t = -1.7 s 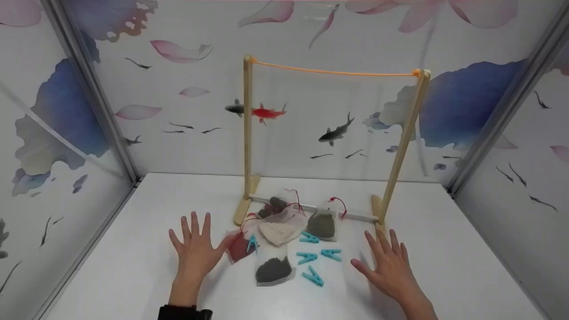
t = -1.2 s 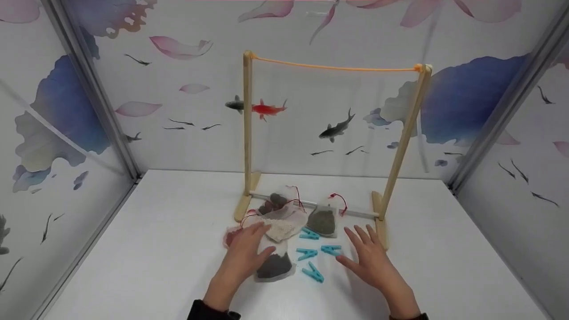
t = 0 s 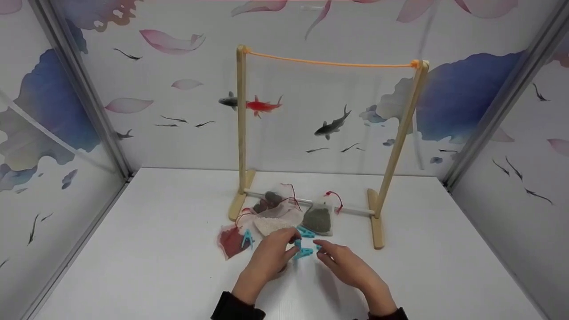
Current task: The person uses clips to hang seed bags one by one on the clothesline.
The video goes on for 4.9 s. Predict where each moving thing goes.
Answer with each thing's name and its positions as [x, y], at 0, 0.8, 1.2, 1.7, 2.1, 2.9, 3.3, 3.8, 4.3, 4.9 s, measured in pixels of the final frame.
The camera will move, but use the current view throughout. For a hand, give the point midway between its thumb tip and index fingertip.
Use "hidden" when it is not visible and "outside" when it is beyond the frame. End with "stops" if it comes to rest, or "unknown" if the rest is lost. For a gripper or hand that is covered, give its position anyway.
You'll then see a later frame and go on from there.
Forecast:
mesh bag of black seeds: [272, 265] [272, 265] [272, 265] [272, 265] [272, 265] [269, 257] [264, 247] [265, 231] [266, 213] [275, 199]
blue clothespin: [298, 244] [307, 233] [312, 236] [312, 237] [320, 231] [326, 224] [326, 223] [327, 222] [329, 220] [323, 184]
left hand: [305, 244] [310, 230] [316, 234] [312, 235] [276, 240] [270, 236] [267, 220] [258, 205] [261, 197] [276, 180]
right hand: [319, 248] [318, 236] [323, 241] [321, 244] [330, 238] [338, 232] [339, 231] [340, 230] [341, 228] [336, 192]

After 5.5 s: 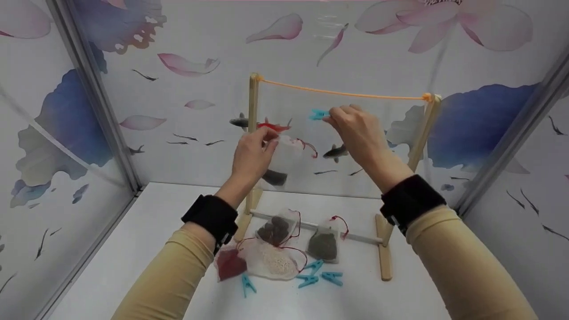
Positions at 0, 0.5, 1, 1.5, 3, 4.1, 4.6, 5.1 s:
mesh bag of black seeds: [281, 163] [284, 125] [283, 121] [284, 122] [281, 133] stops
blue clothespin: [319, 115] [307, 85] [294, 92] [295, 99] [288, 99] stops
blue clothespin: [247, 285] [247, 285] [247, 285] [247, 285] hidden [307, 273] [309, 281] [314, 282]
left hand: [283, 141] [284, 106] [285, 98] [286, 102] [262, 290] [316, 272] [320, 282] [322, 282]
right hand: [332, 122] [317, 90] [307, 95] [304, 99] [313, 293] [318, 275] [319, 286] [323, 287]

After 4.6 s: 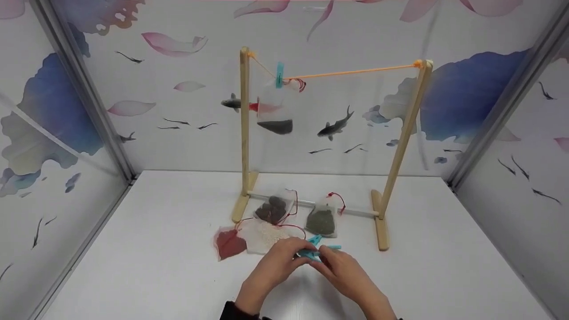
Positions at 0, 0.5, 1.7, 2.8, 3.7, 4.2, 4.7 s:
mesh bag of red seeds: [230, 242] [230, 242] [222, 239] [258, 214] [312, 143] [310, 107] [308, 104]
blue clothespin: [307, 253] [311, 253] [318, 245] [354, 198] [332, 90] [324, 74] [320, 82]
left hand: [319, 255] [320, 255] [246, 245] [261, 204] [317, 123] [311, 91] [314, 86]
right hand: [317, 260] [321, 260] [332, 252] [365, 208] [346, 98] [337, 81] [335, 88]

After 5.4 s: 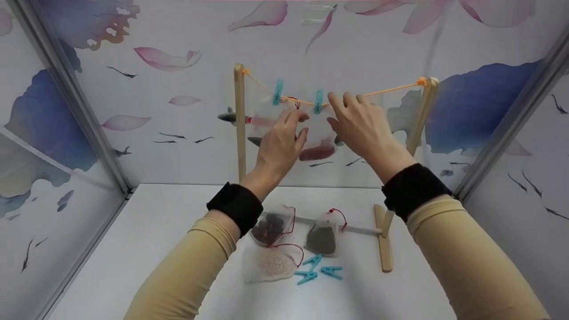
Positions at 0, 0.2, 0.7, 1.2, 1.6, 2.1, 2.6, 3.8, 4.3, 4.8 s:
mesh bag of white seeds: [269, 264] [269, 264] [269, 264] [269, 264] [269, 264] [269, 264] [269, 264] [269, 264] [253, 269] [261, 275]
blue clothespin: [307, 276] [307, 276] [308, 281] [308, 285] [304, 282] [313, 272] [318, 274] [322, 267] [328, 261] [330, 260]
left hand: [312, 129] [317, 162] [320, 273] [310, 285] [315, 280] [321, 273] [318, 272] [308, 268] [290, 282] [292, 260]
right hand: [335, 112] [342, 134] [345, 243] [329, 294] [325, 297] [325, 282] [326, 279] [335, 275] [340, 270] [343, 268]

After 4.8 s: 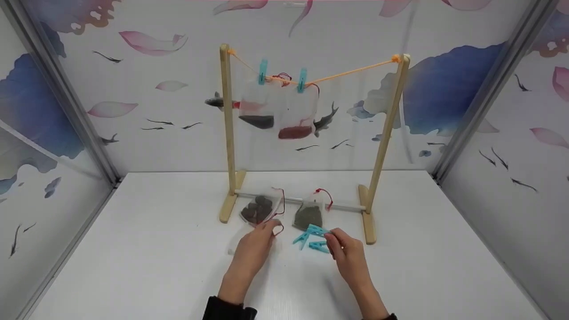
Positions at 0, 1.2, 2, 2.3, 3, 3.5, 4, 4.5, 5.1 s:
mesh bag of white seeds: [252, 244] [280, 247] [314, 153] [324, 127] stops
blue clothespin: [317, 230] [328, 191] [345, 69] [340, 69] [338, 74] [333, 85] stops
left hand: [282, 233] [291, 223] [325, 132] [332, 102] [329, 93] [330, 91] [322, 108] [313, 161] [307, 248]
right hand: [329, 237] [341, 197] [359, 75] [354, 71] [352, 73] [343, 88] [342, 87] [342, 119] [318, 242]

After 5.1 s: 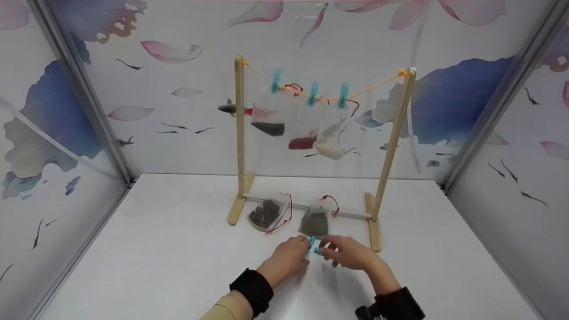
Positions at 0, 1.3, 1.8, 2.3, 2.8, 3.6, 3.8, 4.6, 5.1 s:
blue clothespin: [311, 242] [299, 253] [300, 257] [302, 248] [303, 245] [302, 245] [302, 244] [314, 234] [321, 229]
left hand: [312, 253] [304, 254] [306, 255] [310, 248] [307, 242] [306, 241] [305, 239] [296, 225] [288, 212]
right hand: [323, 248] [317, 257] [311, 254] [312, 254] [313, 256] [312, 257] [311, 256] [324, 247] [330, 241]

